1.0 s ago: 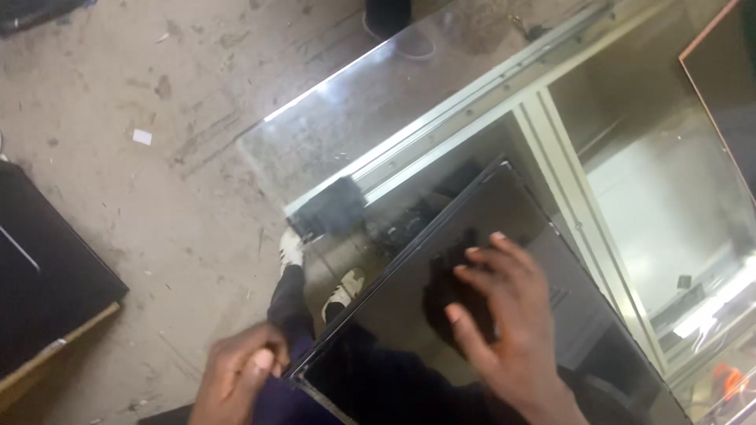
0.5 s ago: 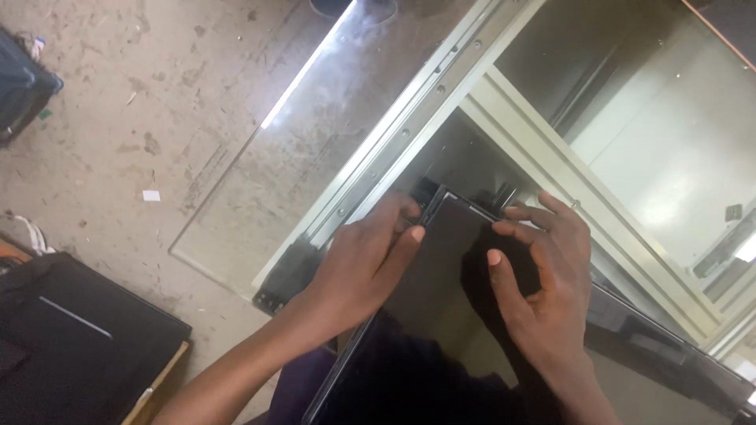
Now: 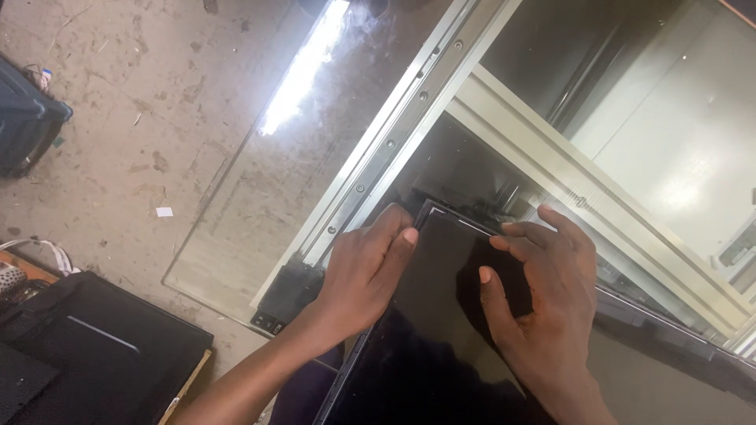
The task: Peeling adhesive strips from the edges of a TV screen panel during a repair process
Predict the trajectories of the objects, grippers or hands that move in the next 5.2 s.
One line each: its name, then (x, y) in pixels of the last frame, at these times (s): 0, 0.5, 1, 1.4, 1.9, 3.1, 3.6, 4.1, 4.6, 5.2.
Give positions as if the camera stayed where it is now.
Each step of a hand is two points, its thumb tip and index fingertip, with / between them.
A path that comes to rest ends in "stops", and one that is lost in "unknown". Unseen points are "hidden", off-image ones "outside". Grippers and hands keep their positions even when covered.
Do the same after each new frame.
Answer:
black glossy TV screen panel: (514, 366) (515, 368) (514, 366) (512, 365) (510, 362) (504, 355) (495, 352) (494, 348) (497, 351) (506, 356)
right hand: (488, 266)/(497, 244) (487, 253)/(492, 241) (481, 246)/(490, 244) (472, 247)/(493, 242) (471, 248)/(494, 243) (457, 227)/(453, 209) (440, 226)/(424, 220) (446, 225)/(429, 226) (460, 243)/(438, 223) (471, 223)/(468, 217)

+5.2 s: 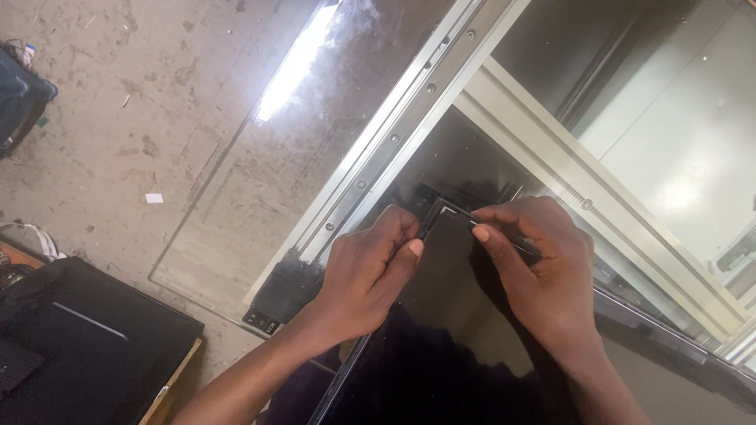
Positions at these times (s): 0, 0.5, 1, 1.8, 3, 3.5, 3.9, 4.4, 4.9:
black glossy TV screen panel: (514, 366) (472, 410) outside outside outside outside outside outside outside
left hand: (416, 241)/(407, 246) (409, 253)/(409, 249) outside outside outside outside outside outside outside
right hand: (480, 225)/(477, 218) (442, 327)/(452, 285) outside outside outside outside outside outside outside

